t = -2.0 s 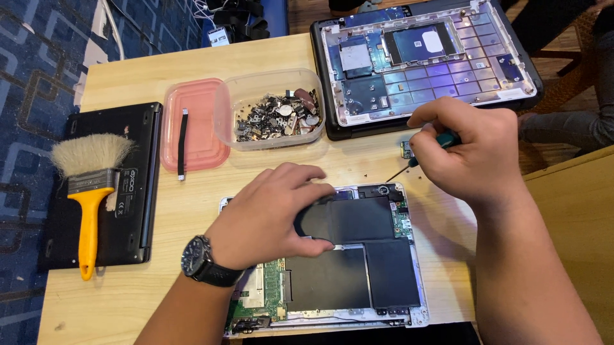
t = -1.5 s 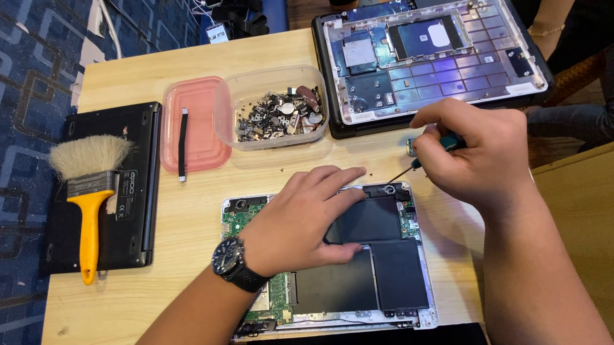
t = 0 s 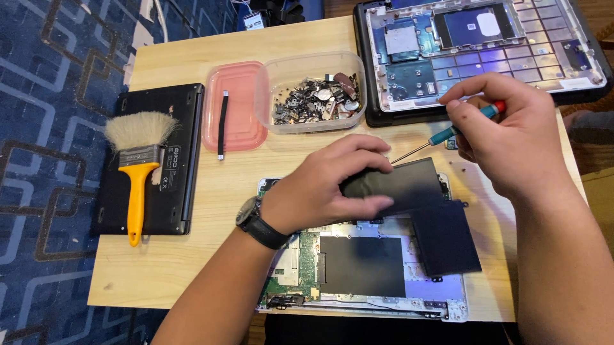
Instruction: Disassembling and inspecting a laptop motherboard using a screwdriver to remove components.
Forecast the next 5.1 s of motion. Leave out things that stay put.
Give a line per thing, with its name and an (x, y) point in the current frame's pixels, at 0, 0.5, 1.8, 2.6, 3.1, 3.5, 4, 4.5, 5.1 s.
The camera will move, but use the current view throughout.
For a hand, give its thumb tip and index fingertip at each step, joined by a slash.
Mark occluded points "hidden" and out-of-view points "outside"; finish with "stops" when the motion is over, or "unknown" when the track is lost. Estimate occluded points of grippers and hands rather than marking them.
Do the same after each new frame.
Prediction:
black L-shaped laptop battery: (413, 195) (397, 192) (386, 194) (368, 102) (500, 2) (480, 22) (478, 26) stops
teal screwdriver with red cap: (447, 133) (426, 141) (433, 131) (493, 161) (533, 138) (534, 140) (561, 97) (588, 94) (521, 115)
left hand: (385, 205)/(389, 173) (308, 202)/(303, 203) (345, 246)/(337, 165) (325, 173)/(302, 105) (291, 121)/(250, 74) (297, 126)/(261, 77) (311, 135)/(301, 105) (322, 144)/(321, 129) (341, 159)/(337, 155)
right hand: (451, 103)/(445, 107) (430, 117)/(423, 115) (440, 103)/(437, 101) (461, 126)/(455, 139) (557, 51)/(558, 69) (546, 53)/(552, 53) (530, 65)/(539, 66) (569, 40)/(559, 43) (464, 111)/(459, 114)

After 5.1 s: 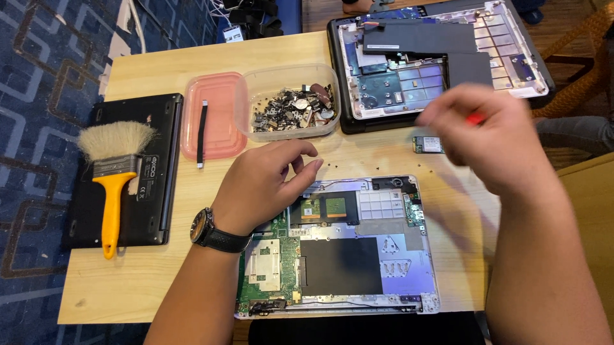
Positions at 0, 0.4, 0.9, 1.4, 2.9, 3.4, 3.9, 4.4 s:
black L-shaped laptop battery: (439, 42) (439, 42) (439, 42) (439, 42) (439, 42) (439, 42) (458, 32) (597, 1)
teal screwdriver with red cap: (474, 121) (423, 188) (425, 188) (478, 153) (522, 118) (517, 103) (512, 89) (535, 138)
small green USB port board: (414, 211) (413, 205) (421, 206) (463, 185) (463, 178) stops
left hand: (317, 164)/(313, 161) (315, 166)/(313, 162) (318, 170)/(314, 163) (319, 171)/(317, 162) (316, 189)/(306, 175) stops
right hand: (426, 118)/(422, 120) (406, 217)/(417, 194) (427, 207)/(413, 191) (439, 173)/(458, 166) (507, 103)/(510, 123) (437, 86)/(492, 87) (482, 64)/(503, 99) (603, 35)/(582, 87)

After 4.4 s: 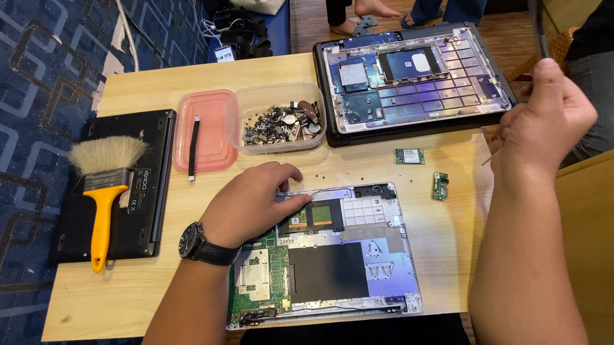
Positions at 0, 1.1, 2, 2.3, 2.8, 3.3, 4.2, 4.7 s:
black L-shaped laptop battery: (539, 34) (413, 66) (408, 66) stops
teal screwdriver with red cap: (501, 149) (461, 111) (439, 312) outside outside (460, 334) (479, 252) hidden
open silver laptop with green motherboard: (320, 253) (320, 253) (335, 302) (352, 332) (337, 319) (327, 267) (321, 264) (321, 264)
left hand: (308, 198)/(298, 183) (230, 164)/(227, 166) outside/(240, 308) outside/(248, 321) outside/(242, 343) (301, 336)/(254, 303) (238, 286)/(222, 256) (238, 285)/(222, 257)
right hand: (549, 61)/(536, 104) (435, 93)/(462, 104) (393, 316)/(425, 289) outside/(446, 313) (438, 341)/(459, 309) (419, 318)/(430, 274) (459, 229)/(469, 237) (494, 326)/(522, 322)

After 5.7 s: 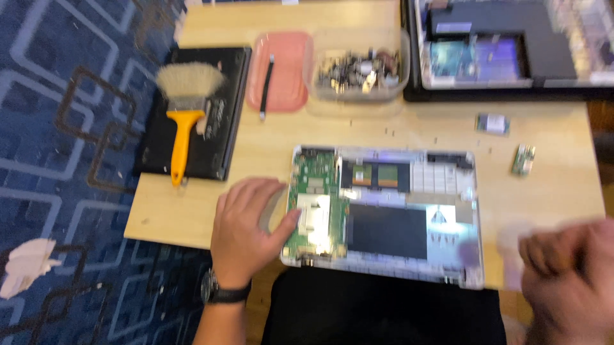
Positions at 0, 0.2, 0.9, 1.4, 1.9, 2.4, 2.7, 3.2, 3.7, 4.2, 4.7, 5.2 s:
teal screwdriver with red cap: hidden hidden (372, 276) (364, 273) (356, 269) (348, 266) (376, 269) (440, 275) (551, 254) (526, 268) (564, 289) (552, 312)
open silver laptop with green motherboard: (382, 213) (382, 213) (382, 213) (382, 213) (382, 213) (382, 213) (382, 213) (382, 213) (382, 213) (413, 214) (439, 222) (443, 211)
left hand: (300, 210)/(288, 187) (302, 209)/(289, 186) (314, 263)/(308, 208) (310, 264)/(304, 214) (309, 262)/(305, 225) (309, 263)/(303, 228) (308, 261)/(305, 227) (291, 273)/(295, 268) (311, 268)/(313, 263) (346, 285)/(350, 281) (374, 285)/(377, 284) (344, 268)/(337, 226)
right hand: (600, 246)/(577, 265) (580, 250)/(575, 268) (342, 276)/(340, 247) (332, 263)/(326, 249) (333, 262)/(329, 251) (330, 258)/(329, 255) (328, 264)/(326, 250) (414, 243)/(406, 215) (538, 220)/(523, 210) (492, 259)/(517, 228) (528, 272)/(548, 240) (563, 304)/(530, 263)

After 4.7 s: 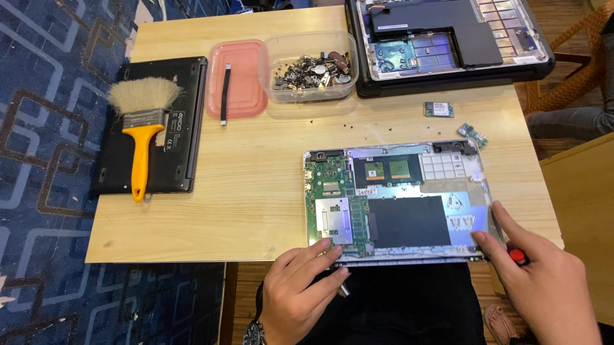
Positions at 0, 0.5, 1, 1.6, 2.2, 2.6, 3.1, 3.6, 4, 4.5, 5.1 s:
teal screwdriver with red cap: (510, 249) (495, 266) (395, 242) (397, 247) hidden hidden hidden hidden hidden (425, 247) (459, 211)
left hand: (344, 271)/(346, 269) (311, 258)/(300, 217) (335, 265)/(307, 196) (336, 263)/(307, 194) (337, 263)/(308, 194) (337, 264)/(308, 195) (338, 263)/(309, 195) (338, 263)/(307, 196) (338, 264)/(307, 195) (332, 256)/(315, 201) (364, 239)/(359, 246)
right hand: (479, 239)/(493, 208) (501, 255)/(474, 225) (413, 238)/(404, 238) (393, 248)/(391, 242) (395, 263)/(356, 219) (388, 260)/(351, 235) (382, 272)/(352, 233) (368, 264)/(367, 232) (377, 258)/(361, 221) (413, 254)/(407, 234) (463, 207)/(472, 200)

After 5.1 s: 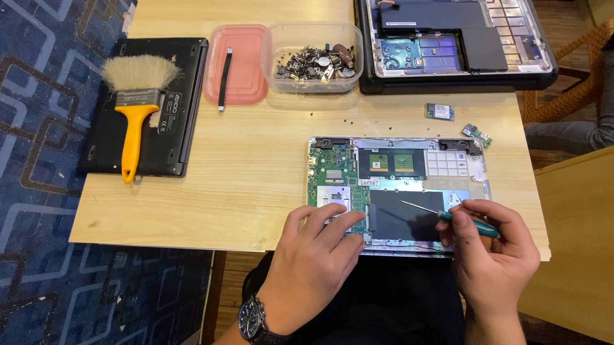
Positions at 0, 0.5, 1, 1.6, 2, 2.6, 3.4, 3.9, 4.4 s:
teal screwdriver with red cap: (453, 218) (452, 220) (448, 213) (354, 241) (346, 254) hidden hidden hidden hidden
left hand: (357, 239)/(352, 246) (335, 215)/(336, 214) (288, 114)/(290, 101) (288, 118)/(290, 96) (289, 119)/(290, 96) (287, 120)/(285, 98) (284, 117)/(283, 98) (284, 117)/(284, 101) (284, 120)/(284, 104)
right hand: (457, 214)/(467, 207) (459, 217)/(468, 209) (440, 216)/(454, 214) (325, 248)/(332, 241) (324, 257)/(327, 248) (333, 251)/(300, 247) (315, 255)/(311, 225) (337, 251)/(294, 227) (321, 258)/(312, 223)

